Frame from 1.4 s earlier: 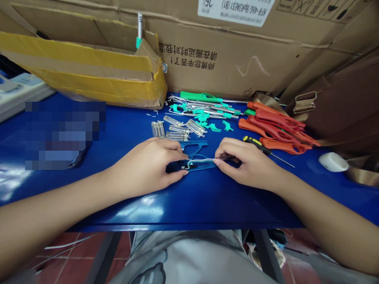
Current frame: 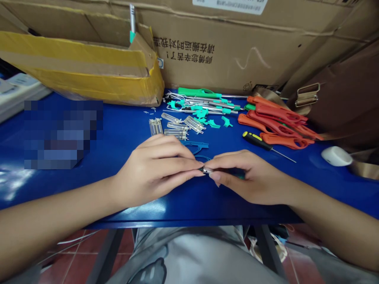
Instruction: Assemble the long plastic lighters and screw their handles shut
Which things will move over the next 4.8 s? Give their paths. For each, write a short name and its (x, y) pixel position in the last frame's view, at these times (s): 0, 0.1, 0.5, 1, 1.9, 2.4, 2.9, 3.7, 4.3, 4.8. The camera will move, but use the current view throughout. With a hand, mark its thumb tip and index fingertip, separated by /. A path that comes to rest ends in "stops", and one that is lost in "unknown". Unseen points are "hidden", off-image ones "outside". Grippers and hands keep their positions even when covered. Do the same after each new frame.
blue lighter handle half with internals: (198, 164) (198, 165) (186, 170) (189, 173) (193, 165) stops
metal lighter barrel with wires: (208, 170) (208, 170) (206, 172) (212, 174) (222, 159) (222, 161) (223, 160) (222, 160) (222, 160) (225, 158)
left hand: (196, 174)/(205, 170) (196, 173)/(204, 170) (199, 176)/(205, 174) (202, 177)/(205, 175) (189, 171)/(204, 159) (191, 171)/(203, 157) (191, 170)/(202, 157) (189, 168)/(201, 156) (189, 167)/(200, 156) (193, 170)/(204, 157)
right hand: (211, 176)/(203, 182) (210, 174)/(202, 181) (211, 178)/(198, 181) (205, 182)/(206, 182) (215, 164)/(223, 162) (211, 165)/(220, 166) (216, 162)/(211, 167) (211, 164)/(211, 167) (211, 162)/(212, 163) (209, 160)/(217, 165)

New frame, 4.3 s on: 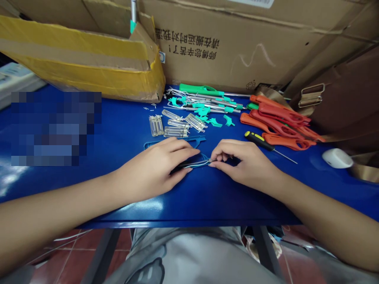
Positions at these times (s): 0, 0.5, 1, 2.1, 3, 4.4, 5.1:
left hand: (190, 167)/(202, 155) (194, 169)/(205, 157) (190, 170)/(198, 155) (191, 168)/(194, 164) (193, 167)/(197, 162) (197, 165)/(207, 159) (195, 164)/(202, 157)
right hand: (212, 162)/(213, 162) (211, 160)/(218, 164) (220, 160)/(226, 164) (220, 168)/(216, 166) (218, 167)/(221, 167) (220, 167)/(216, 168) (218, 165)/(218, 168)

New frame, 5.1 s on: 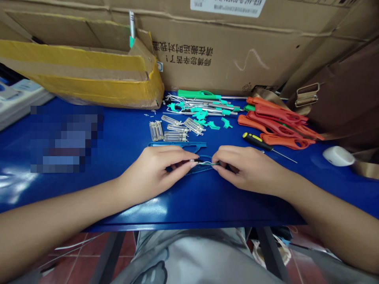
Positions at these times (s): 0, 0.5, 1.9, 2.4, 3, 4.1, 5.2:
blue lighter handle half with internals: (200, 166) (200, 166) (196, 162) (194, 161) stops
mint green plastic trigger: (213, 125) (213, 125) (213, 125) (213, 125) (213, 125) (204, 158) (200, 160)
left hand: (194, 167)/(200, 159) (195, 166)/(198, 163) (189, 162)/(194, 162) (186, 161)/(191, 161) (187, 160)/(190, 161) (188, 157)/(189, 159) (190, 159)/(190, 161)
right hand: (217, 167)/(216, 169) (218, 166)/(217, 168) (213, 170)/(226, 175) (211, 168)/(209, 167) (212, 170)/(208, 170) (215, 162)/(217, 165) (213, 163)/(211, 167)

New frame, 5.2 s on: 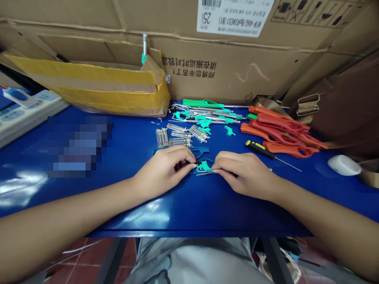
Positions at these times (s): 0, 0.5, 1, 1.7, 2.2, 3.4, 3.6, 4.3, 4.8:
left hand: (195, 166)/(195, 168) (196, 165)/(197, 167) (193, 165)/(200, 167) (194, 164)/(201, 162) (194, 164)/(201, 162) (197, 165)/(200, 163) stops

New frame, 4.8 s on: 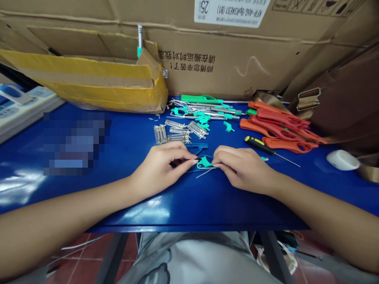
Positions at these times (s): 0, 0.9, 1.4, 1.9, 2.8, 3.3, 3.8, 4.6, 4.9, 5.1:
left hand: (196, 161)/(199, 161) (196, 167)/(203, 161) (196, 173)/(201, 162) (193, 177)/(196, 164) (194, 174)/(198, 166) (195, 175)/(200, 167) (195, 173)/(203, 162) stops
right hand: (219, 163)/(216, 169) (219, 163)/(218, 168) (218, 164)/(215, 168) (215, 164)/(211, 169) (214, 167)/(208, 170) (215, 168)/(211, 172) (212, 164)/(212, 169) (218, 166)/(220, 166) (220, 167)/(219, 167) (220, 168)/(220, 169)

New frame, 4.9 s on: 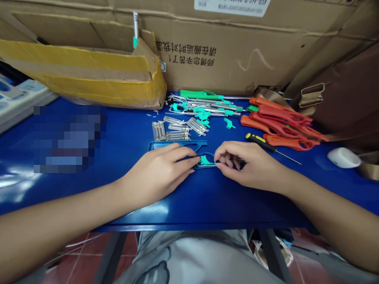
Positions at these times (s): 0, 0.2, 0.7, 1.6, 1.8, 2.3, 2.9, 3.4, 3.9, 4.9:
left hand: (193, 169)/(201, 161) (194, 169)/(202, 166) (194, 168)/(202, 168) (191, 173)/(201, 168) (193, 173)/(202, 168) (195, 172)/(203, 168) (194, 171)/(203, 168) (195, 171)/(201, 169) stops
right hand: (220, 165)/(219, 165) (220, 166)/(220, 167) (220, 166)/(213, 169) (219, 166)/(217, 167) (219, 166)/(218, 167) (221, 166)/(220, 167) (223, 167)/(222, 170) (223, 168)/(221, 170) (221, 170)/(218, 172) (216, 169)/(208, 169)

